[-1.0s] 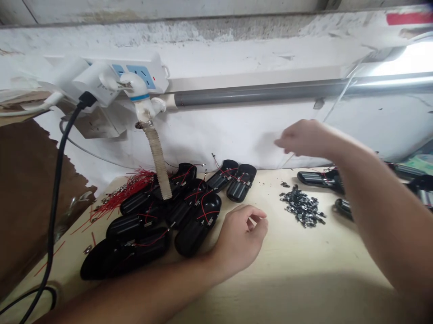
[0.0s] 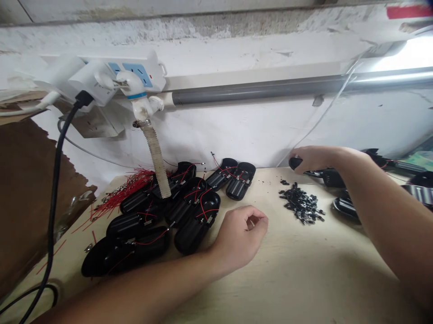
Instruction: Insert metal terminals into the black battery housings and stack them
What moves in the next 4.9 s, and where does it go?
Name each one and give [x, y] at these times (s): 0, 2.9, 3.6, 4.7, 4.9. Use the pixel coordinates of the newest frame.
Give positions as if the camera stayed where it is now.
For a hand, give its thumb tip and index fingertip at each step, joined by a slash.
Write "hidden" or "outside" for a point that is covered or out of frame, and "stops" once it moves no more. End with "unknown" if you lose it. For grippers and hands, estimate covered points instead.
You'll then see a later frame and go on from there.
left hand: [267, 220]/[270, 227] [255, 208]/[250, 197] [251, 202]/[248, 193] [268, 207]/[248, 194] [265, 206]/[247, 190]

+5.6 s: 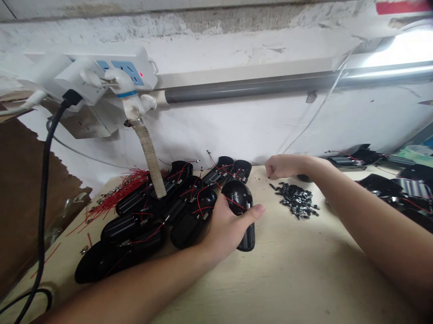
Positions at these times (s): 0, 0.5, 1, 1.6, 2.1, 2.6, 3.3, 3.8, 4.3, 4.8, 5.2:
small black and metal terminal: hidden hidden hidden hidden hidden hidden hidden hidden [264, 164] [249, 188] [250, 197]
left hand: [262, 202]/[243, 194] [259, 204]/[242, 187] [260, 204]/[243, 190] [259, 203]/[242, 189] [260, 203]/[242, 190] [261, 203]/[243, 190] [261, 204]/[244, 190] [261, 204]/[245, 190] [255, 202]/[242, 189] [241, 199]/[232, 186] [240, 202]/[233, 191]
right hand: [280, 179]/[275, 178] [279, 179]/[275, 178] [280, 179]/[275, 178] [279, 180]/[275, 178] [281, 179]/[276, 177] [281, 178]/[275, 178] [281, 178]/[274, 178] [281, 179]/[275, 178] [264, 168]/[263, 167] [252, 187]/[251, 188] [251, 199]/[251, 192]

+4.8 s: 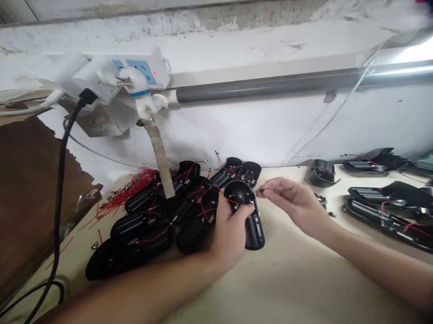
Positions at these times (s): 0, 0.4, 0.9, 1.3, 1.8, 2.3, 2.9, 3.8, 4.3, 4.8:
black battery housing with red wires: [248, 212] [247, 213] [247, 211] [247, 211] [247, 210] [248, 213] [252, 216] [256, 215] stops
small black and metal terminal: [260, 192] [260, 201] [256, 202] [257, 201] [256, 202] [257, 204] hidden hidden hidden hidden
left hand: [251, 203]/[241, 189] [250, 206]/[242, 194] [248, 201]/[242, 197] [249, 201]/[241, 194] [248, 200]/[242, 192] [250, 201]/[241, 190] [269, 220]/[256, 191] [273, 229]/[263, 195] [281, 227]/[267, 198] [277, 230]/[263, 198]
right hand: [263, 192]/[261, 192] [261, 204]/[262, 197] [261, 204]/[256, 202] [259, 204]/[257, 200] [259, 205]/[254, 201] [259, 206]/[258, 203] [263, 215]/[256, 191] [264, 223]/[249, 186] [266, 223]/[250, 188] [266, 219]/[250, 188]

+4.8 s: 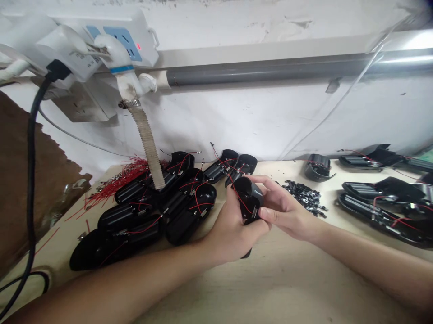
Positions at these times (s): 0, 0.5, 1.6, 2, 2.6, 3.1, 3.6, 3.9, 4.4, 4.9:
black battery housing with red wires: [248, 208] [248, 208] [248, 207] [245, 208] [253, 207] [253, 209] [253, 181] [242, 192] [169, 215] [150, 239]
left hand: [269, 223]/[257, 191] [268, 222]/[257, 192] [277, 214]/[263, 191] unknown
right hand: [259, 212]/[244, 180] [258, 210]/[249, 183] [254, 213]/[249, 183] [254, 200]/[242, 172] [259, 213]/[249, 185] [257, 213]/[249, 186] [264, 185]/[266, 164] [258, 197]/[254, 169] [171, 233]/[195, 195] [202, 176]/[219, 191]

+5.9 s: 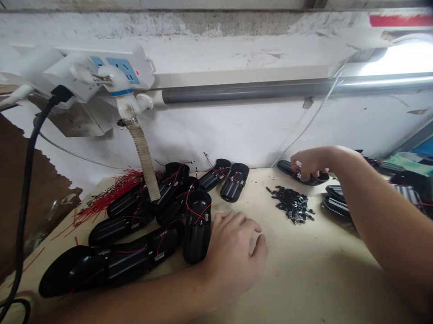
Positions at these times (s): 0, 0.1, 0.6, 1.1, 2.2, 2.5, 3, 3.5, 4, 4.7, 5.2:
black battery housing with red wires: [302, 172] [301, 172] [298, 173] hidden [247, 225] [246, 224] [244, 224] [241, 220] [237, 216] stops
small black and metal terminal: hidden hidden hidden hidden hidden hidden [262, 182] [237, 178] [246, 202] [246, 206] [249, 208]
left hand: [260, 237]/[261, 239] [261, 238]/[262, 240] [262, 240]/[262, 243] [261, 239]/[262, 243] [254, 214]/[246, 198] [251, 217]/[246, 203] [249, 209]/[244, 200] [247, 210]/[240, 197] [239, 204]/[233, 194] [237, 203]/[232, 190] [239, 207]/[234, 192]
right hand: [303, 178]/[296, 174] [303, 177]/[296, 171] [297, 173]/[287, 163] unknown

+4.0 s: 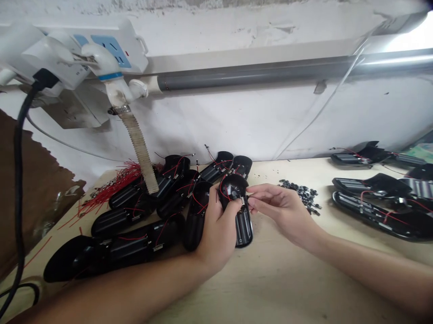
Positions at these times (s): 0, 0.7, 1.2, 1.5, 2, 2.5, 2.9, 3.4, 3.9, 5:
black battery housing with red wires: [237, 210] [238, 209] [240, 211] [241, 211] [240, 214] [244, 216] [247, 217] stops
small black and metal terminal: [247, 195] [247, 200] [250, 202] [252, 202] [253, 208] hidden hidden hidden hidden hidden
left hand: [240, 198]/[233, 187] [237, 197]/[233, 183] [240, 200]/[235, 185] [242, 202]/[238, 185] [246, 202]/[243, 193] [258, 216]/[254, 195] [271, 228]/[258, 190] [267, 229]/[258, 196] [266, 236]/[257, 199] [285, 234]/[262, 194]
right hand: [248, 201]/[246, 195] [247, 205]/[245, 199] [250, 204]/[255, 197] [253, 208]/[257, 198] [254, 206]/[262, 202] [257, 212]/[252, 183] [257, 220]/[241, 181] [257, 224]/[240, 183] [255, 224]/[240, 184] [255, 220]/[239, 181]

